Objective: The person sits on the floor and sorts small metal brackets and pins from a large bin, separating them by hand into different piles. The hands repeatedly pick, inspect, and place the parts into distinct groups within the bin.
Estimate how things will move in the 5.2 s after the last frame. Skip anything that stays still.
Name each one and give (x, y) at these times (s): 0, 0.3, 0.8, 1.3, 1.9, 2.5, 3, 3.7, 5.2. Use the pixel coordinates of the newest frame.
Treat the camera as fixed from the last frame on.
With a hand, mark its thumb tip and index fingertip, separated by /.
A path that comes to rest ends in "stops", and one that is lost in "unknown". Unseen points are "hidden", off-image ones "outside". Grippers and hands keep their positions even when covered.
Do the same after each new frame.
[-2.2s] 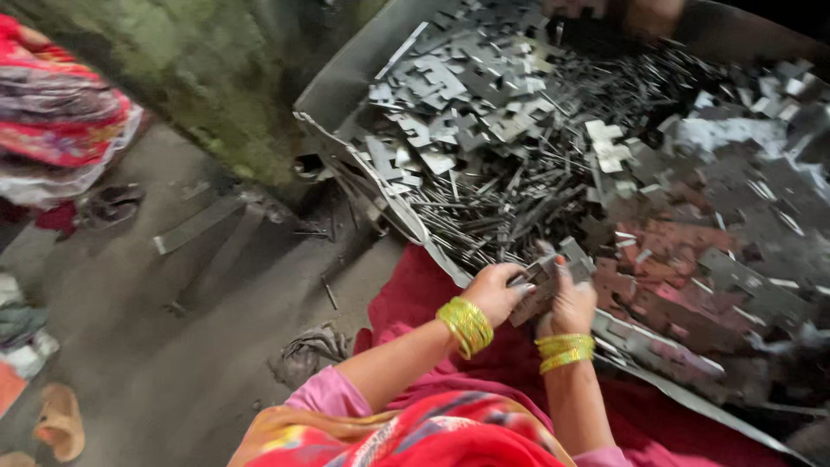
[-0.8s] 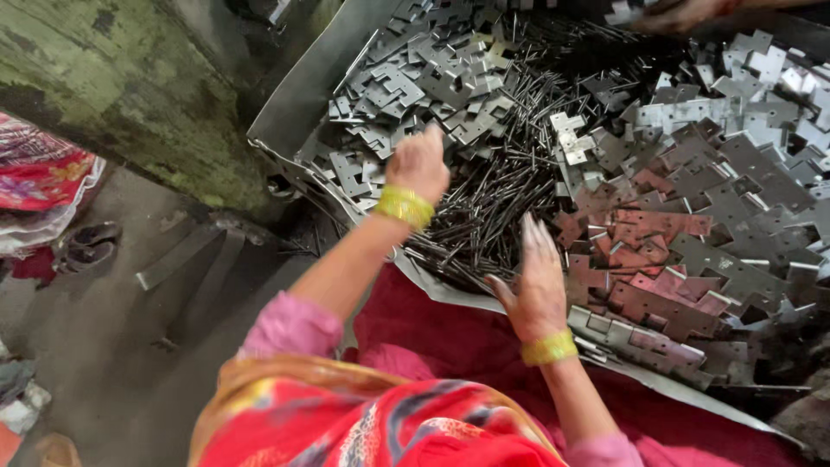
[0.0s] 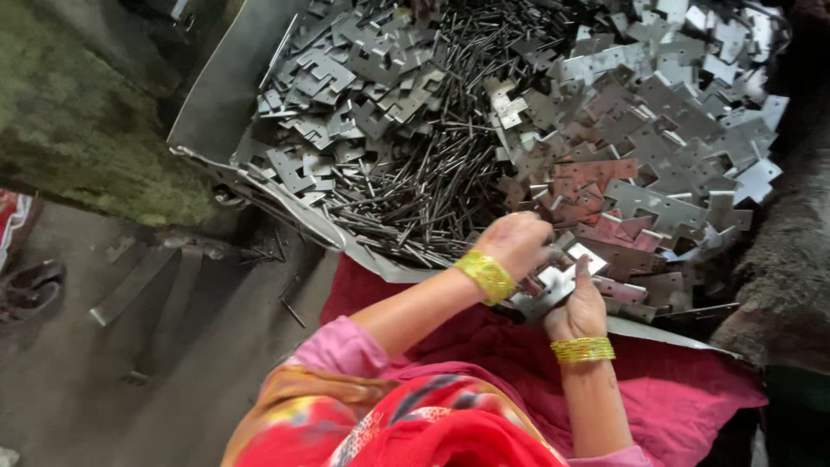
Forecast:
notched steel hinge plate: (560, 279) (575, 287) (515, 263) (517, 257) (482, 243) (621, 294) outside hidden hidden
notched steel hinge plate: hidden (521, 237) (467, 216) (505, 236) (479, 250) (621, 294) outside hidden hidden
notched steel hinge plate: hidden hidden hidden hidden hidden hidden (375, 188) (424, 224) (584, 290)
left hand: (537, 239)/(528, 235) (503, 231)/(511, 220) (444, 215)/(445, 208) (509, 215)/(508, 195) (467, 266)/(463, 269) (381, 137)/(381, 143) (371, 199)/(360, 187) (395, 217)/(395, 217) (538, 168)/(539, 153)
right hand: (579, 257)/(557, 250) (577, 262)/(564, 255) (524, 239)/(510, 228) (553, 232)/(509, 222) (491, 241)/(503, 214) (640, 307)/(653, 292) outside (475, 248)/(459, 246) (590, 271)/(585, 260)

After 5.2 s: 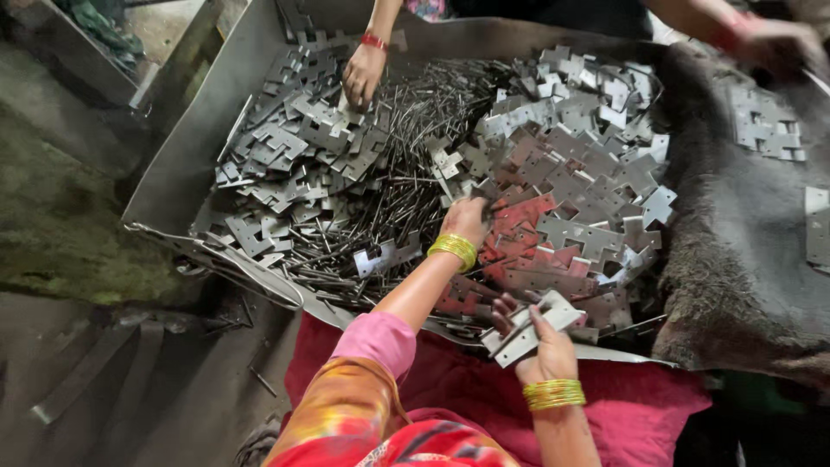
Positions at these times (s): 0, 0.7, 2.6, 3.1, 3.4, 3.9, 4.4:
notched steel hinge plate: (534, 328) (476, 311) hidden hidden hidden hidden hidden
notched steel hinge plate: hidden hidden (440, 293) (189, 423) (209, 413) (264, 340) (310, 279)
left hand: (483, 218)/(482, 205) (494, 268)/(489, 257) (428, 278)/(431, 273) (189, 419)/(187, 409) (214, 409)/(212, 398) (430, 265)/(426, 258) (315, 295)/(314, 285)
right hand: (537, 310)/(532, 299) (496, 274)/(475, 265) (586, 263)/(572, 261) (412, 239)/(413, 239) (413, 221)/(415, 221) (505, 219)/(503, 222) (420, 237)/(420, 240)

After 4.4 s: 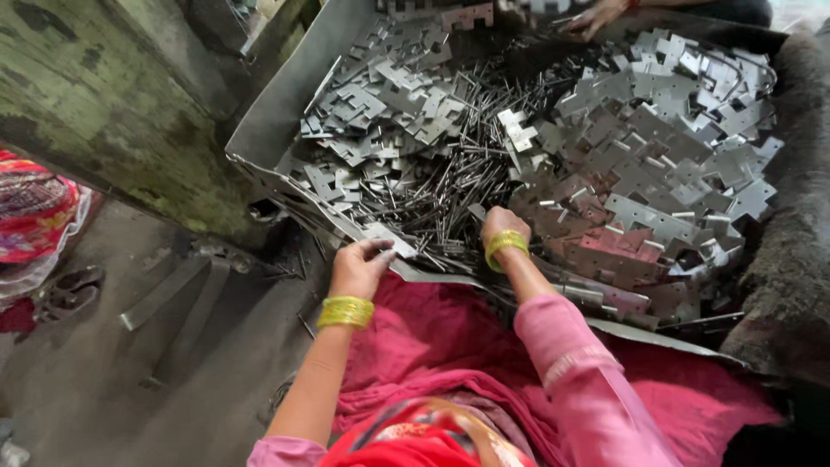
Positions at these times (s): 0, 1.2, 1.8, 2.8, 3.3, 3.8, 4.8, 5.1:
notched steel hinge plate: (389, 241) (580, 279) (521, 285) hidden hidden hidden hidden hidden
left hand: (392, 257)/(391, 247) (587, 251)/(584, 232) (504, 280)/(502, 273) (531, 277)/(520, 239) (471, 218)/(455, 182) (392, 296)/(378, 286) (435, 144)/(449, 123) (422, 165)/(431, 140)
right hand: (494, 226)/(493, 229) (610, 259)/(573, 242) (545, 287)/(578, 247) (752, 285)/(783, 267) (602, 312)/(603, 259) (572, 291)/(556, 255) (553, 316)/(573, 278) (545, 312)/(564, 274)

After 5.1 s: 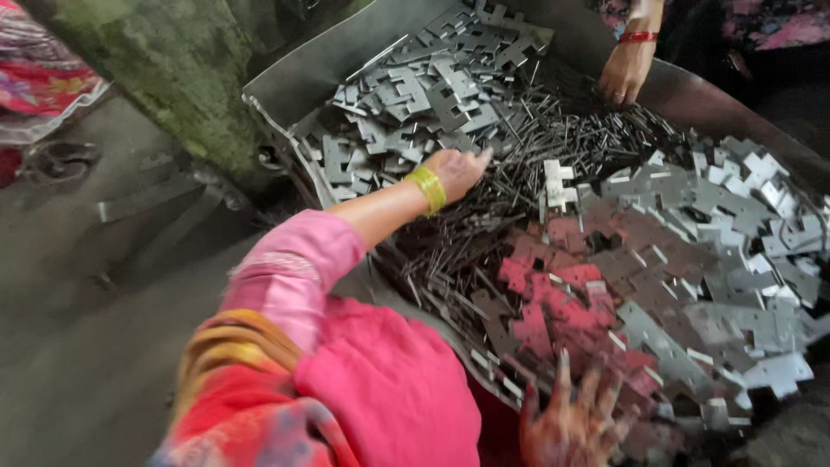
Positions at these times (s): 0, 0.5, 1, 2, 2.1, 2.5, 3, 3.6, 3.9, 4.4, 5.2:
notched steel hinge plate: hidden hidden (448, 295) (660, 418) (641, 437) (526, 352) (519, 314) (497, 349) (670, 406) hidden hidden
notched steel hinge plate: hidden hidden hidden hidden (562, 299) (478, 274) (505, 321) (497, 349) (670, 406) hidden hidden
notched steel hinge plate: hidden hidden hidden hidden hidden hidden hidden hidden hidden (529, 257) (570, 293)
left hand: (464, 172)/(485, 150) (441, 185)/(442, 185) (430, 272)/(440, 262) (556, 293)/(559, 277) (553, 305)/(549, 296) (456, 271)/(473, 249) (494, 314)/(488, 288) (476, 335)/(507, 327) (406, 202)/(399, 187) (515, 239)/(528, 227) (514, 237)/(518, 223)
right hand: (529, 381)/(564, 352) (534, 362)/(567, 339) (502, 325)/(473, 335) (683, 400)/(673, 376) (667, 419)/(653, 395) (538, 328)/(530, 315) (525, 302)/(519, 287) (500, 366)/(509, 345) (679, 432)/(693, 422) (673, 384)/(708, 356) (581, 289)/(578, 282)

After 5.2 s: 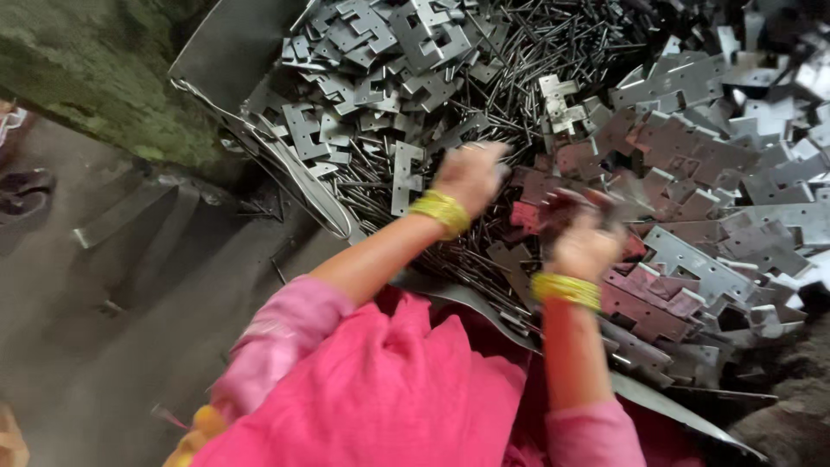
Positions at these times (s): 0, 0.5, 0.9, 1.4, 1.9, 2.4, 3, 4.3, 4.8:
notched steel hinge plate: (580, 210) (580, 272) (546, 251) (524, 237) (674, 266) outside hidden hidden hidden
notched steel hinge plate: hidden (563, 203) (513, 226) (516, 246) (674, 266) outside hidden hidden hidden
shiny steel hinge plate: (407, 178) (407, 178) (407, 178) (407, 178) (407, 178) (455, 175) (564, 248) (572, 234) (541, 252)
left hand: (508, 167)/(509, 150) (521, 191)/(522, 180) (543, 197)/(556, 182) (509, 253)/(503, 243) (405, 187)/(364, 162) (423, 176)/(422, 162) (516, 259)/(524, 255) (510, 177)/(499, 168) (510, 172)/(514, 154)
right hand: (591, 202)/(586, 196) (580, 255)/(578, 236) (557, 233)/(543, 218) (528, 225)/(524, 213) (656, 285)/(665, 268) outside (579, 214)/(541, 199) (576, 215)/(564, 215) (534, 238)/(532, 218)

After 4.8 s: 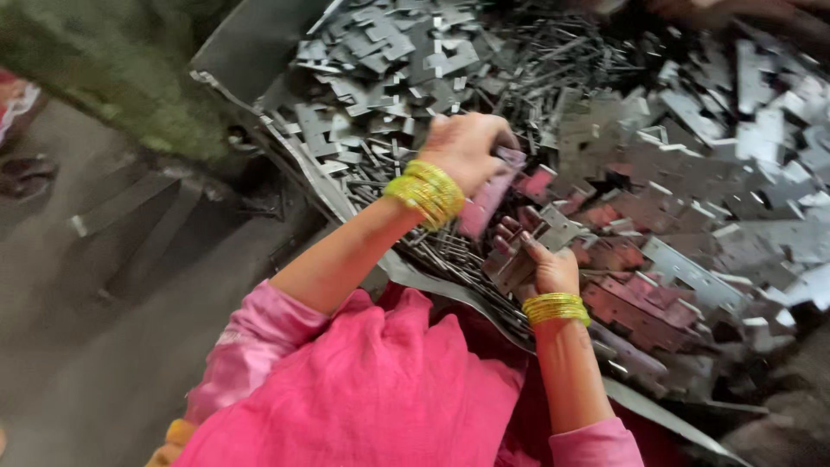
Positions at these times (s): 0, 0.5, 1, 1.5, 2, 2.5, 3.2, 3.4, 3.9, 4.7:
shiny steel hinge plate: (533, 249) (527, 196) (530, 228) (524, 227) (578, 249) outside hidden hidden hidden hidden
notched steel hinge plate: (490, 195) (422, 177) (478, 211) (517, 238) (567, 248) outside hidden hidden hidden hidden
notched steel hinge plate: hidden hidden hidden hidden hidden (470, 150) (551, 191) (565, 249) (522, 188) (636, 283)
left hand: (505, 169)/(510, 151) (419, 142)/(416, 130) (489, 174)/(493, 159) (504, 242)/(498, 225) (474, 153)/(469, 143) (459, 145)/(457, 128) (519, 188)/(524, 179) (533, 247)/(554, 250) (424, 188)/(427, 178) (565, 183)/(572, 182)
right hand: (528, 238)/(527, 219) (522, 215)/(512, 206) (527, 206)/(517, 208) (519, 215)/(511, 200) (585, 264)/(594, 248) outside (804, 281)/(730, 246) (600, 240)/(544, 216) (530, 184)/(523, 180) (662, 260)/(645, 248)

